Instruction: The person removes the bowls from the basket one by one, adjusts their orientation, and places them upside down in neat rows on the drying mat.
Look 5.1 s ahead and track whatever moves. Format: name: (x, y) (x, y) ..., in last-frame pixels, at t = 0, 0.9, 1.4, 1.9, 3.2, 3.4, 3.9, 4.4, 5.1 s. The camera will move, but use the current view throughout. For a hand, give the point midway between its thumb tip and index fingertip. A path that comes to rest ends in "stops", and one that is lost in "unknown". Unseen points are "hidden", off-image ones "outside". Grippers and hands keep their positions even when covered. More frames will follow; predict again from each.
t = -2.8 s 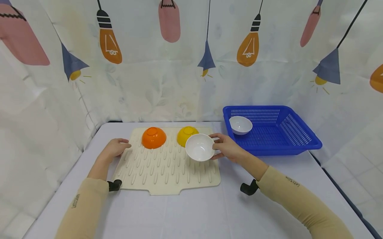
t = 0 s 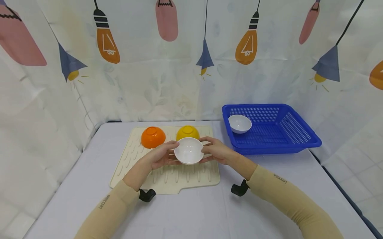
left hand: (173, 144) (176, 147) (177, 154) (178, 158) (182, 165) (182, 165) (183, 164) (185, 165) (185, 156)

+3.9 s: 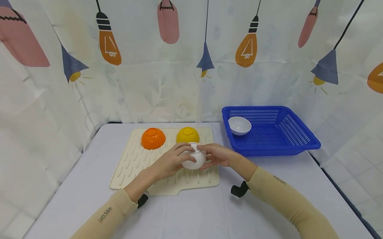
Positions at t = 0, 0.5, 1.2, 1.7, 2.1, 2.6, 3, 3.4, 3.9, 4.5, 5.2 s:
white bowl: (193, 156) (193, 156) (193, 156) (192, 156) (191, 154) (190, 154) (189, 153) (189, 153) (183, 153) (171, 154) (159, 157)
left hand: (183, 165) (185, 166) (185, 157) (185, 157) (184, 156) (183, 155) (182, 155) (181, 154) (176, 155) (161, 155) (150, 158)
right hand: (190, 149) (190, 150) (190, 150) (191, 146) (190, 152) (189, 152) (190, 149) (187, 153) (181, 155) (166, 156) (154, 159)

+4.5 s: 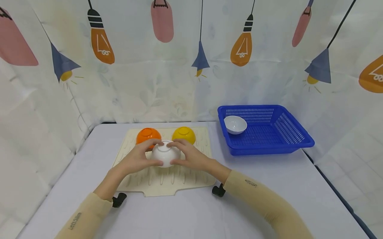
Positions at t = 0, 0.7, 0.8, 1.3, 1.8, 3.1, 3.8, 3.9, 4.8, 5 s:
white bowl: (166, 154) (154, 158) (152, 158) (143, 159) (139, 161) stops
left hand: (156, 155) (145, 159) (143, 160) (133, 160) (130, 163) (129, 162) (130, 154) (128, 151) (111, 147) (108, 148)
right hand: (162, 156) (150, 160) (148, 161) (137, 161) (135, 162) (145, 164) (157, 165) (159, 164) (173, 154) (178, 149)

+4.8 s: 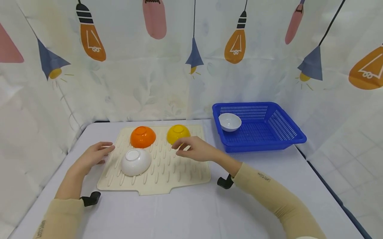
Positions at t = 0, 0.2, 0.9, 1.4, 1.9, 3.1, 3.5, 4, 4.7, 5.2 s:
left hand: (104, 146) (101, 148) (103, 153) (102, 157) stops
right hand: (168, 153) (173, 147) (194, 132) (204, 124) (217, 111) (231, 106) (234, 109) (233, 112) (234, 117) (235, 116)

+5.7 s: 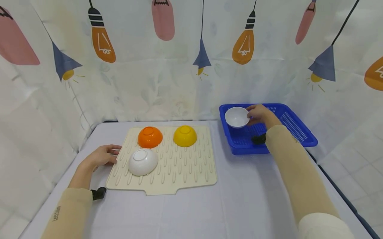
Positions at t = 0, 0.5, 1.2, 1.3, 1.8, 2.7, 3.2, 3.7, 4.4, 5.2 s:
white bowl: (237, 118) (237, 113) (234, 113) (233, 113) (225, 118) (209, 135) (200, 144) (196, 147) (194, 147) (193, 146)
left hand: (110, 156) (110, 156) (110, 156) (110, 156) (110, 157) (112, 152) (112, 149) (119, 140) (141, 138) (166, 144)
right hand: (242, 113) (243, 110) (240, 110) (238, 110) (230, 114) (213, 130) (203, 138) (200, 142) (197, 143) (196, 142)

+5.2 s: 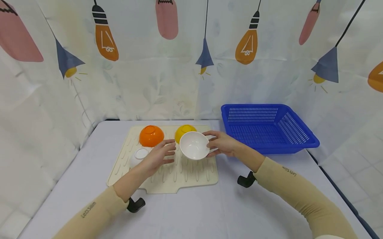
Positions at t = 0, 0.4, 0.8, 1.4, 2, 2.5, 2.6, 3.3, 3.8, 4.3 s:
white bowl: (194, 145) (193, 145) (193, 146) (191, 146) (191, 146) (189, 147) (189, 148) (190, 148) (192, 153) (193, 154)
left hand: (168, 143) (173, 145) (175, 144) (173, 142) (173, 143) (173, 145) (173, 146) (179, 156) (180, 163) (183, 164)
right hand: (198, 142) (197, 141) (196, 142) (194, 141) (194, 139) (195, 138) (195, 138) (195, 138) (194, 139) (190, 146)

